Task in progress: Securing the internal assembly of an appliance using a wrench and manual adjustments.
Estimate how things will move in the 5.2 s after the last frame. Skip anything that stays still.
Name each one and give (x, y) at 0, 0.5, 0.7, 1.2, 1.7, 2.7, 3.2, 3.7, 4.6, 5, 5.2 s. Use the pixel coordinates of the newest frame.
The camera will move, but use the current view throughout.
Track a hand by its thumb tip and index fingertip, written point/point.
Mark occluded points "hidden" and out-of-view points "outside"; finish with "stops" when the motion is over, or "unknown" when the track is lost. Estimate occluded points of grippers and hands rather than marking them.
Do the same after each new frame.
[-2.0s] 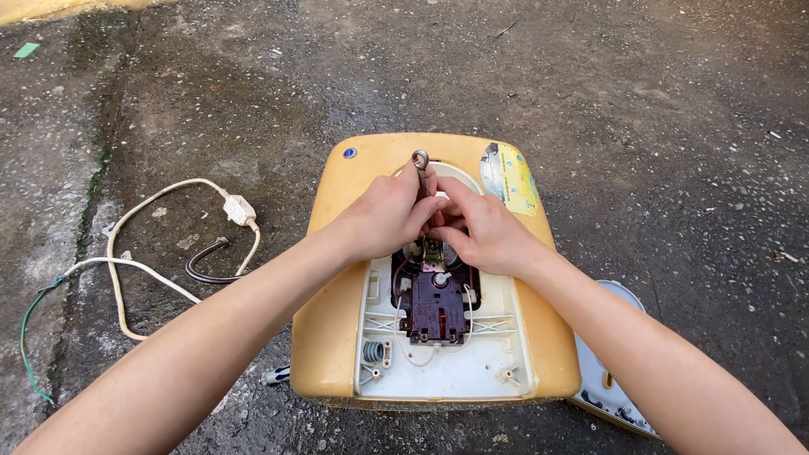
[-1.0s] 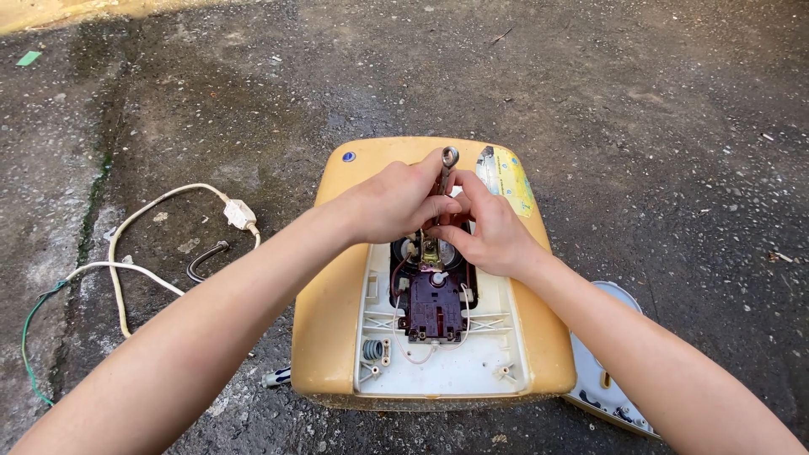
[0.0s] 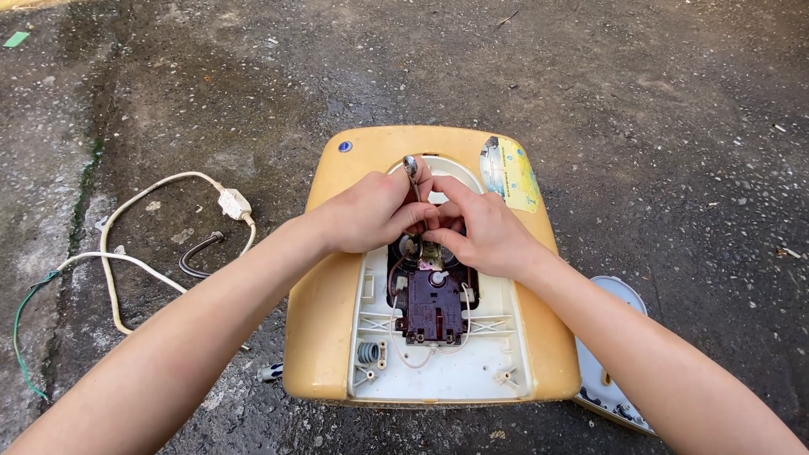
silver combination wrench: (417, 196) (425, 191) (433, 187) (426, 188) (420, 187) (427, 187) (426, 184) (419, 184) (378, 119) (383, 133) (378, 128)
left hand: (432, 210)/(420, 200) (435, 204)/(425, 196) (448, 204)/(432, 192) (441, 197)/(423, 185) (433, 200)/(421, 191) (441, 199)/(423, 187) (437, 200)/(427, 187) (431, 202)/(422, 193) (382, 106)/(374, 110) (383, 112)/(380, 115) (379, 106)/(375, 111)
right hand: (432, 239)/(425, 198) (431, 239)/(432, 198) (430, 236)/(438, 195) (432, 229)/(426, 190) (431, 236)/(426, 195) (434, 233)/(428, 191) (434, 233)/(429, 189) (430, 234)/(428, 192) (441, 246)/(436, 236) (437, 239)/(446, 232) (438, 237)/(449, 238)

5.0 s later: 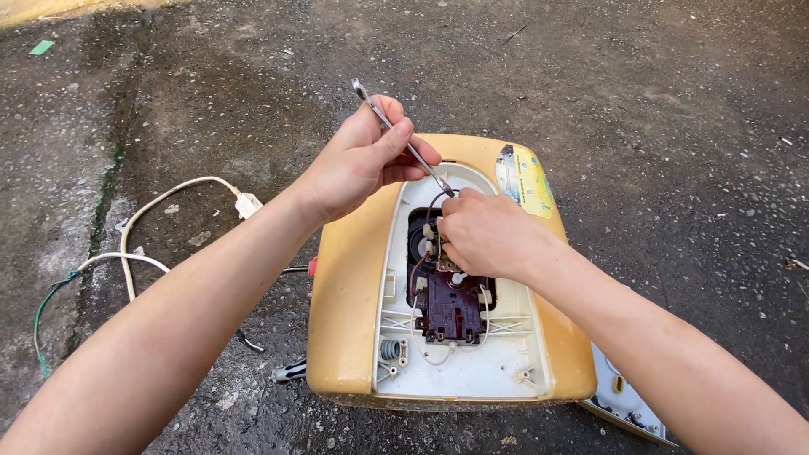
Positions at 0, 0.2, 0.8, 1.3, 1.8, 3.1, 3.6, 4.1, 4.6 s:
silver combination wrench: (403, 139) (398, 134) (410, 196) (418, 197) (422, 196) hidden (436, 176) (451, 201) (455, 208)
left hand: (404, 119)/(400, 122) (401, 113)/(395, 118) (425, 213)/(406, 216) (419, 228)/(415, 235) (417, 231)/(415, 235) (417, 219)/(408, 217) (438, 160)/(450, 178) (461, 210)/(453, 197) (461, 225)/(456, 214)
right hand: (452, 245)/(460, 238) (452, 242)/(463, 243) (448, 250)/(460, 232) (493, 256)/(480, 257) (498, 257)/(485, 258) (502, 270)/(475, 261) (443, 224)/(428, 198) (452, 242)/(449, 225) (453, 247)/(464, 232)

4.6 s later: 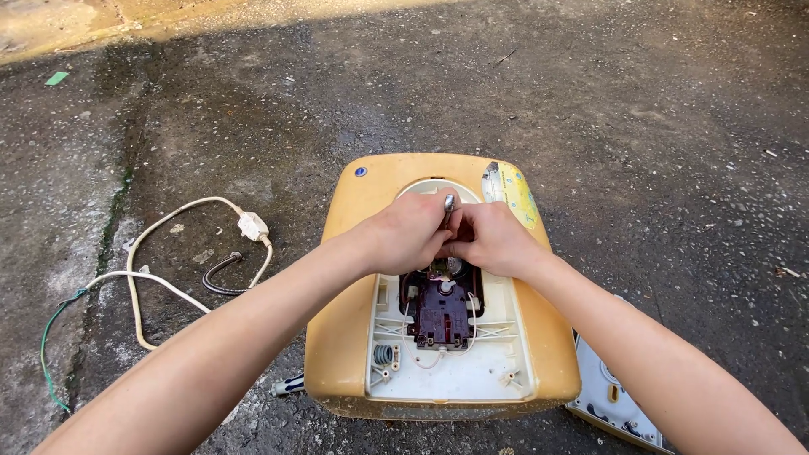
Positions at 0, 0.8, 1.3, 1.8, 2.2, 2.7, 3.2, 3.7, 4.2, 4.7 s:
silver combination wrench: (446, 219) (412, 168) (401, 148) (402, 155) (437, 198) (437, 204) (434, 207) (432, 206) (437, 205) (437, 202)
left hand: (451, 233)/(447, 224) (412, 164)/(412, 160) (402, 135)/(399, 133) (400, 140)/(392, 133) (441, 205)/(440, 182) (449, 205)/(434, 192) (437, 199)/(433, 189) (436, 208)/(429, 199) (443, 206)/(439, 201) (445, 201)/(436, 195)
right hand: (445, 255)/(456, 241) (440, 261)/(450, 252) (446, 260)/(453, 254) (449, 253)/(442, 241) (447, 247)/(430, 228) (438, 250)/(436, 242) stops

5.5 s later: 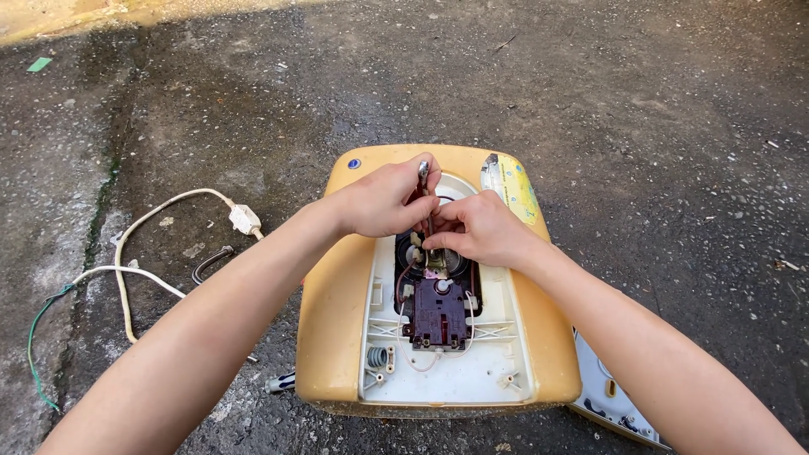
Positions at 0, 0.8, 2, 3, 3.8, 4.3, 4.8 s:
left hand: (428, 200)/(426, 192) (437, 196)/(429, 192) (443, 195)/(434, 192) (440, 202)/(432, 198) (435, 201)/(428, 194) (436, 200)/(429, 193) (448, 195)/(435, 184)
right hand: (431, 247)/(436, 239) (434, 242)/(434, 238) (437, 240)/(437, 238) (431, 237)/(439, 231) (437, 241)/(437, 240) (433, 239)/(437, 234) (442, 232)/(439, 232)

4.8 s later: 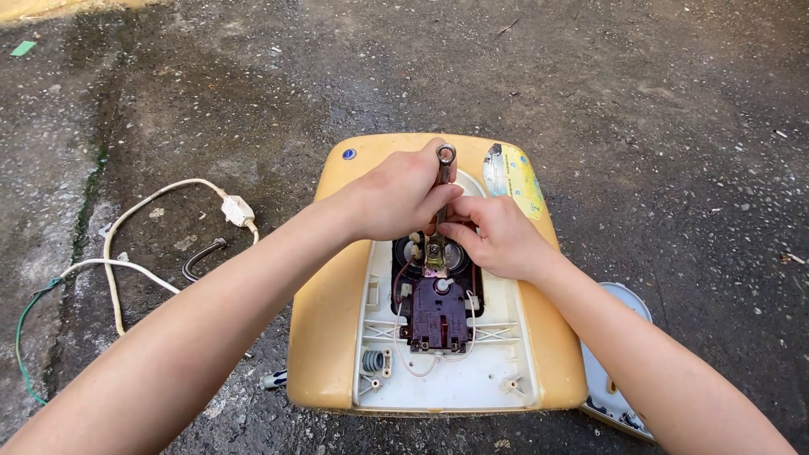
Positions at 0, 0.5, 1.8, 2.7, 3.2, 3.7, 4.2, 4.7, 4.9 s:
silver combination wrench: (442, 190) (430, 190) (425, 158) (418, 194) (429, 184) (433, 165) (426, 188) (416, 199) (419, 195)
left hand: (455, 190)/(440, 178) (438, 193)/(431, 187) (437, 162)/(431, 158) (426, 197)/(417, 191) (438, 192)/(432, 186) (443, 172)/(432, 163) (434, 194)/(426, 187) (426, 205)/(414, 196) (429, 202)/(419, 195)
right hand: (447, 228)/(443, 228) (441, 229)/(443, 235) (429, 214)/(421, 201) (438, 239)/(424, 228) (432, 237)/(431, 225) (438, 221)/(427, 207) (437, 235)/(428, 229) stops

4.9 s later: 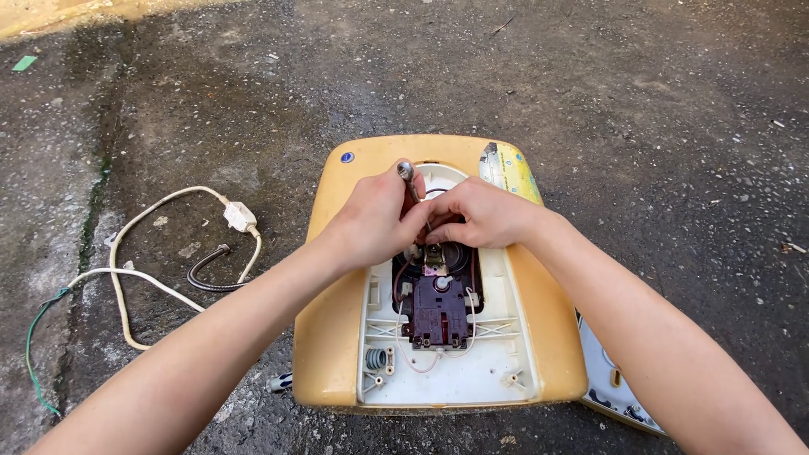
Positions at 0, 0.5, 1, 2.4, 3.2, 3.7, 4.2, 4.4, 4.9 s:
silver combination wrench: (416, 198) (422, 189) (417, 192) (424, 188) (613, 201) (614, 329) stops
left hand: (425, 206)/(416, 199) (429, 197)/(424, 188) (428, 203)/(416, 192) (432, 201)/(428, 196) (607, 379)/(613, 274) (517, 329)/(518, 272) (466, 310)/(468, 264) (468, 313)/(468, 272) (466, 313)/(469, 273)
right hand: (433, 241)/(422, 235) (430, 241)/(427, 232) (435, 236)/(421, 231) (425, 243)/(428, 235) (633, 226)/(625, 215) (641, 334)/(646, 324) (626, 418)/(618, 398) (626, 410)/(614, 403) (626, 408)/(611, 401)

